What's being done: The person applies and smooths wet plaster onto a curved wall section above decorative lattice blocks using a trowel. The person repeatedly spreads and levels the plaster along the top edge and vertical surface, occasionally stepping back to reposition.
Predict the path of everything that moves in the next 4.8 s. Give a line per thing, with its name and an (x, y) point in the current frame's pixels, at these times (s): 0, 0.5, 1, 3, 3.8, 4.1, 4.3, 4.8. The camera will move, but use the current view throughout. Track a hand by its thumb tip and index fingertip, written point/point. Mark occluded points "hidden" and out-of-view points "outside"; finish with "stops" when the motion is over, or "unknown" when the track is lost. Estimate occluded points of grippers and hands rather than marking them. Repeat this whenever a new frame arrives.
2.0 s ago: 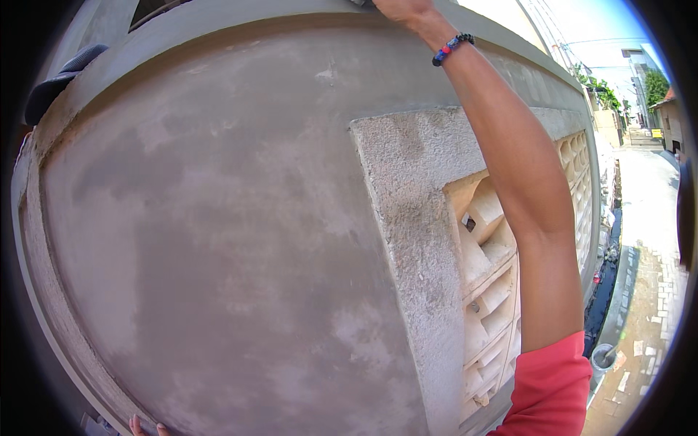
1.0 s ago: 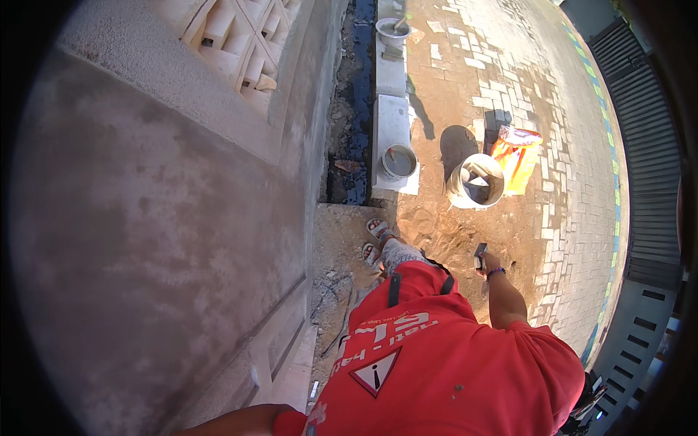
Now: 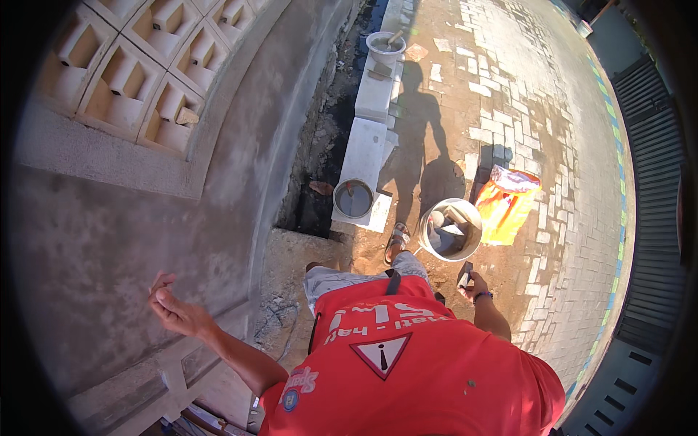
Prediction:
dark rectangular sponge float: (465, 276) (494, 241) hidden hidden hidden hidden hidden hidden
left hand: (155, 293)/(170, 289) (187, 162)/(175, 145) (135, 85)/(115, 73) (45, 142)/(28, 179) (47, 139)/(28, 176) stops
right hand: (472, 271)/(469, 275) (501, 241)/(494, 243) (480, 260)/(474, 266) unknown

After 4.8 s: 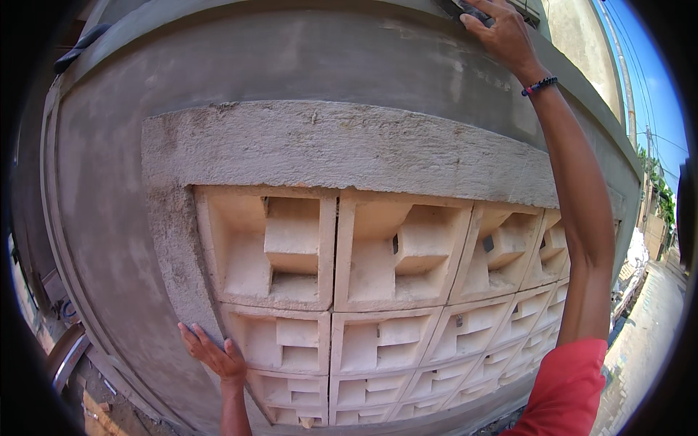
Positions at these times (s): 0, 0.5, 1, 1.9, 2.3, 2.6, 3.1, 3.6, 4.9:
dark rectangular sponge float: (465, 9) (529, 33) (572, 60) outside (486, 7) outside outside outside outside
right hand: (487, 21)/outside (517, 39)/(515, 17) (559, 60)/(565, 46) (453, 10)/outside (477, 18)/outside outside outside outside outside

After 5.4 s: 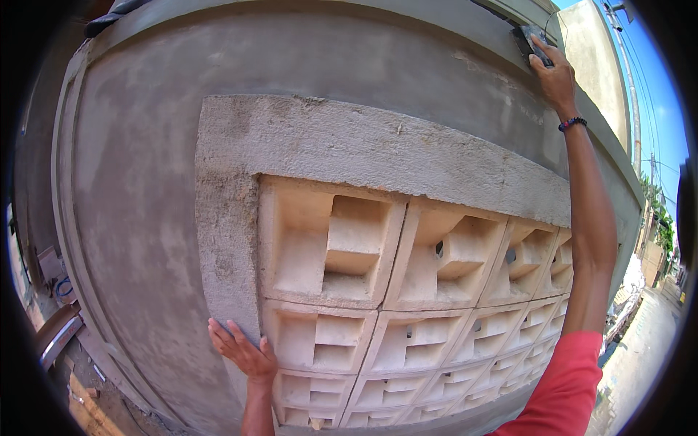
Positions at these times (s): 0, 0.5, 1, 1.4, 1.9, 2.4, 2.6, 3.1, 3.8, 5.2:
dark rectangular sponge float: (533, 46) (492, 34) (514, 55) (510, 48) (488, 23) outside outside outside outside (546, 62)
right hand: (525, 53)/(523, 31) (507, 54)/(505, 29) (522, 71)/(520, 47) (506, 63)/(507, 39) (484, 31)/(487, 9) outside outside (396, 4)/outside outside (532, 59)/(541, 49)

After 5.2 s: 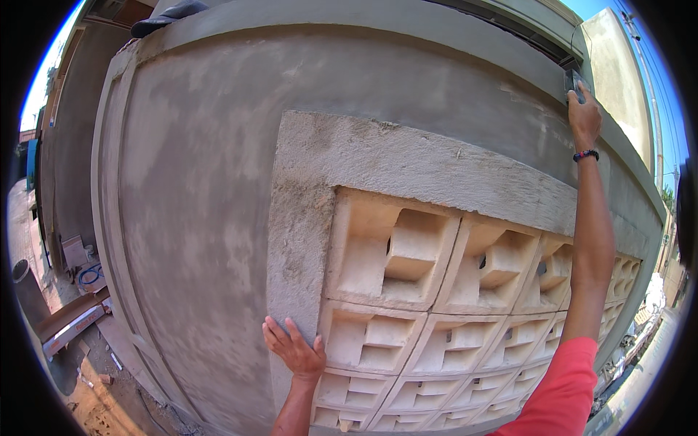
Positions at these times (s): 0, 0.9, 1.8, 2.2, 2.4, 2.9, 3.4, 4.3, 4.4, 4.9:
dark rectangular sponge float: (576, 86) (605, 120) (432, 3) (463, 12) outside (558, 63) (544, 69) (553, 89) (578, 98) (607, 119)
right hand: (563, 84)/(571, 73) (601, 123)/(608, 116) (423, 12)/outside (453, 20)/outside (414, 4)/outside (543, 63)/(549, 49) (541, 79)/(545, 61) (562, 102)/(560, 83) (574, 107)/(574, 91) (602, 124)/(607, 111)

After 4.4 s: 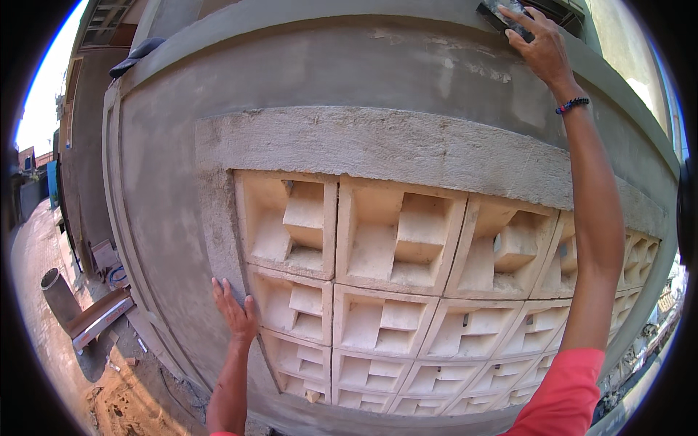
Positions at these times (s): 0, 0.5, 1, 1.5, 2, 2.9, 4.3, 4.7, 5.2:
dark rectangular sponge float: (507, 17) (581, 48) outside (240, 6) outside (250, 8) (248, 2) outside outside
left hand: (248, 297)/(225, 280) (240, 280)/(212, 263) (253, 274)/(223, 261) (261, 277)/(229, 262) (264, 277)/(232, 261) stops
right hand: (505, 30)/(499, 10) (575, 54)/(579, 38) (465, 3)/outside (239, 13)/(241, 0) outside (253, 18)/(245, 2) (248, 12)/outside (253, 10)/outside (252, 2)/outside

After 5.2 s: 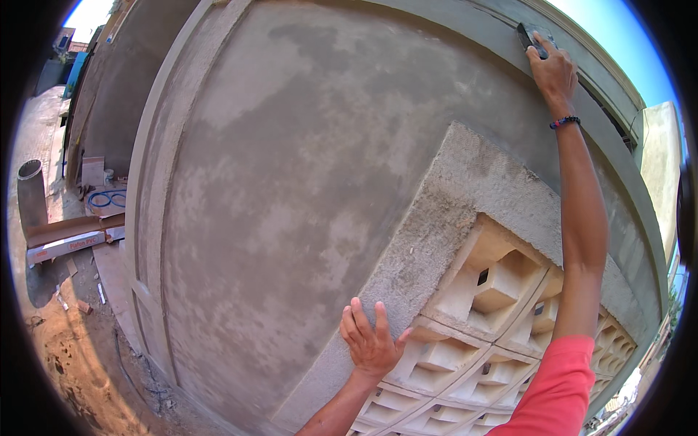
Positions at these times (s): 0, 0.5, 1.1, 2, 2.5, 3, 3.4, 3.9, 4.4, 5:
dark rectangular sponge float: (536, 41) (523, 27) (487, 28) (571, 86) (587, 85) (608, 119) (615, 129) (606, 146) (640, 185) (617, 169)
right hand: (528, 47)/(530, 30) (524, 38)/(526, 23) (496, 32)/(500, 23) (566, 95)/(567, 74) (578, 95)/(581, 79) (600, 126)/(606, 112) (604, 133)/(609, 117) (615, 159)/(620, 146) (634, 186)/(639, 172) (624, 176)/(629, 161)

